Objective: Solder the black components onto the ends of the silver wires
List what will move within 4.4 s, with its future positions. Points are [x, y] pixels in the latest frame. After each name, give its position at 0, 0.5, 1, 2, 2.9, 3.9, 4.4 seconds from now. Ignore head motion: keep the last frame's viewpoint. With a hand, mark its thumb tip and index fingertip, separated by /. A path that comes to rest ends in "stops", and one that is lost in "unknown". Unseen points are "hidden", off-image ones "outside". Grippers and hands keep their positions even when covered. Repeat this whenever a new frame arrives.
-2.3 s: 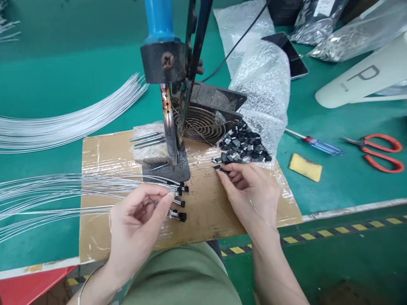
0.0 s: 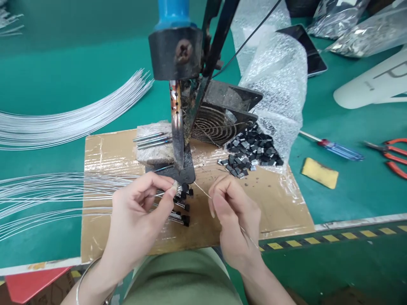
thin solder wire: [219, 206] [225, 218] [226, 211] [227, 213] [224, 217] stops
small bunch of silver wires: [89, 197] [87, 192] [85, 188] [83, 189] [82, 189] [81, 188] [79, 190]
small black component: [179, 187] [180, 177] stops
small grey wire holder: [176, 186] [174, 177] stops
left hand: [176, 191]/[176, 196] [174, 181]/[173, 186] [170, 178]/[172, 181] [169, 177]/[172, 183] stops
right hand: [214, 193]/[215, 211] [196, 192]/[202, 204] [196, 188]/[203, 200] [196, 188]/[204, 201] [194, 189]/[200, 203] [192, 189]/[196, 201] [191, 189]/[195, 199]

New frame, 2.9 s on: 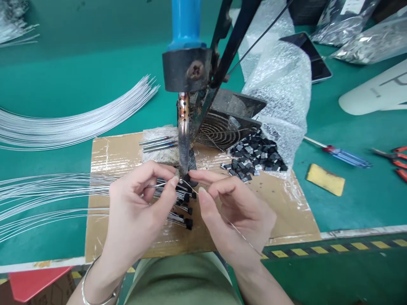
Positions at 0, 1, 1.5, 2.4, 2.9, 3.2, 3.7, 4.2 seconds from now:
thin solder wire: [228, 221] [226, 220] [226, 221] [222, 228] stops
right hand: [198, 192]/[205, 206] [197, 192]/[201, 204] [195, 192]/[199, 202] [193, 194]/[194, 200] stops

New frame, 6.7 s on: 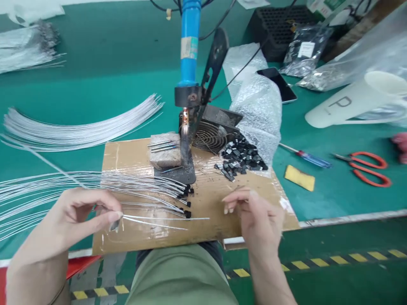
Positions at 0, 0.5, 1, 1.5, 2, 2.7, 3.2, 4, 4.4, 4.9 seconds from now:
thin solder wire: [256, 212] [231, 220] [222, 219] [221, 221] [233, 201] [218, 205] [217, 206] [219, 205] [217, 205] [217, 201]
small bunch of silver wires: [95, 195] [103, 200] [105, 198] [105, 199] [111, 194] [117, 190] stops
small grey wire holder: [115, 225] [131, 227] [134, 224] [155, 223] [177, 222] [180, 216] hidden hidden hidden [186, 210]
left hand: [118, 185]/[115, 187] [134, 216]/[136, 221] [141, 214]/[141, 222] [164, 216]/[166, 208] [183, 203]/[182, 214] [184, 200]/[184, 208] [185, 201]/[185, 212] [184, 201]/[185, 210] [185, 198]/[186, 206] [184, 196]/[186, 201]
right hand: [249, 194]/[226, 203] [203, 214]/[208, 228] [190, 222]/[198, 227] [194, 213]/[196, 222] [229, 188]/[206, 196] [192, 200]/[188, 198] [192, 201]/[190, 201] [196, 197]/[193, 201] [197, 196]/[194, 200] [199, 193]/[192, 193]

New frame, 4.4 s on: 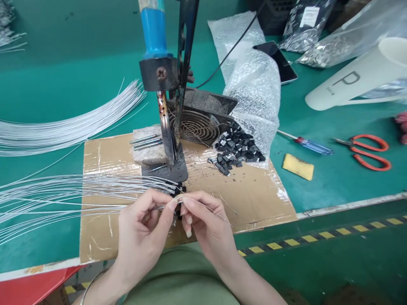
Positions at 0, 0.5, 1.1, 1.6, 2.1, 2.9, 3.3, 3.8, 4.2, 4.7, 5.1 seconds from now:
thin solder wire: [207, 208] [207, 204] [213, 207] [214, 203] [214, 205] [214, 205] [214, 205] [214, 204] [213, 206] [211, 209] [211, 209]
small bunch of silver wires: [88, 205] [87, 207] [88, 209] [90, 206] [91, 206] [91, 205] [92, 205] [93, 204] [93, 205] [94, 209] [94, 211]
small grey wire holder: hidden [174, 215] [177, 210] [180, 205] [180, 203] [180, 203] [181, 203] [182, 203] [182, 200] stops
right hand: [185, 201]/[182, 204] [187, 197]/[180, 197] [184, 202]/[183, 204] [184, 204]/[185, 209] [187, 203]/[185, 207] [187, 204]/[184, 208] [186, 203]/[185, 207] [189, 203]/[189, 209] [188, 201]/[186, 205] stops

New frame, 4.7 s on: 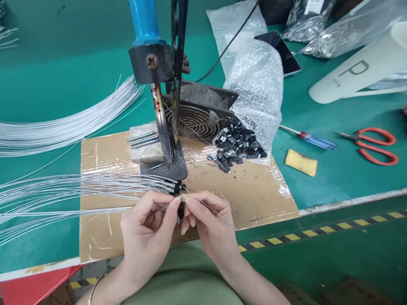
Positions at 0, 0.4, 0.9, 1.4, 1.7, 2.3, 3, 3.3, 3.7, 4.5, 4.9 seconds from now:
thin solder wire: [211, 208] [211, 208] [242, 203] [267, 199] [267, 202] [244, 199] [218, 198] [217, 198] [217, 198] [211, 202] [214, 209]
small bunch of silver wires: [89, 211] [90, 212] [90, 213] [89, 210] [90, 209] [91, 204] [91, 202] [92, 202] [92, 201] [88, 196] [86, 191]
small black component: [226, 169] [226, 169] [226, 169] [226, 171] [228, 172] [206, 179] [179, 187] [179, 189] [180, 189] [173, 181] [172, 173]
small grey wire holder: [181, 198] [181, 198] [178, 194] [176, 195] [176, 194] [173, 191] [174, 191] [175, 191] [175, 190] [170, 180] [168, 175]
left hand: [176, 201]/[177, 209] [178, 201]/[180, 209] [175, 196]/[176, 200] [171, 197]/[174, 199] [171, 197]/[173, 199] [170, 192]/[171, 197] [174, 195]/[174, 200] [174, 195]/[176, 199] [176, 193]/[174, 199] [171, 184]/[170, 188] [169, 178]/[168, 182]
right hand: [188, 200]/[184, 203] [188, 200]/[184, 203] [211, 185]/[209, 179] [230, 172]/[229, 170] [230, 173]/[231, 174] [204, 180]/[207, 181] [182, 187]/[181, 187] [181, 188]/[181, 187] [182, 187]/[181, 188] [202, 187]/[204, 205] [187, 188]/[193, 200]

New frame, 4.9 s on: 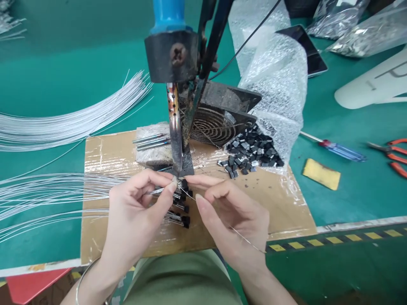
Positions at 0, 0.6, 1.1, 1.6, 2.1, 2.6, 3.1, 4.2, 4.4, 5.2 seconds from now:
thin solder wire: [228, 225] [227, 212] [228, 211] [227, 211] [226, 213] [226, 215] [226, 215] [224, 216] [224, 217] [222, 220]
small black component: [182, 182] [179, 175] [180, 174] [179, 175] [180, 175] [180, 175] stops
small grey wire holder: [176, 181] [172, 173] stops
left hand: [177, 185]/[176, 190] [174, 178]/[173, 181] [172, 178]/[173, 180] [171, 177]/[172, 179] [173, 178]/[173, 180] [171, 179]/[171, 181] [172, 179]/[172, 182] stops
right hand: [197, 197]/[203, 212] [195, 187]/[204, 201] [195, 188]/[204, 203] [193, 188]/[201, 202] [194, 187]/[200, 202] [193, 188]/[201, 203] [193, 187]/[200, 203] [191, 188]/[197, 201] [192, 188]/[196, 201] [189, 191]/[191, 200]

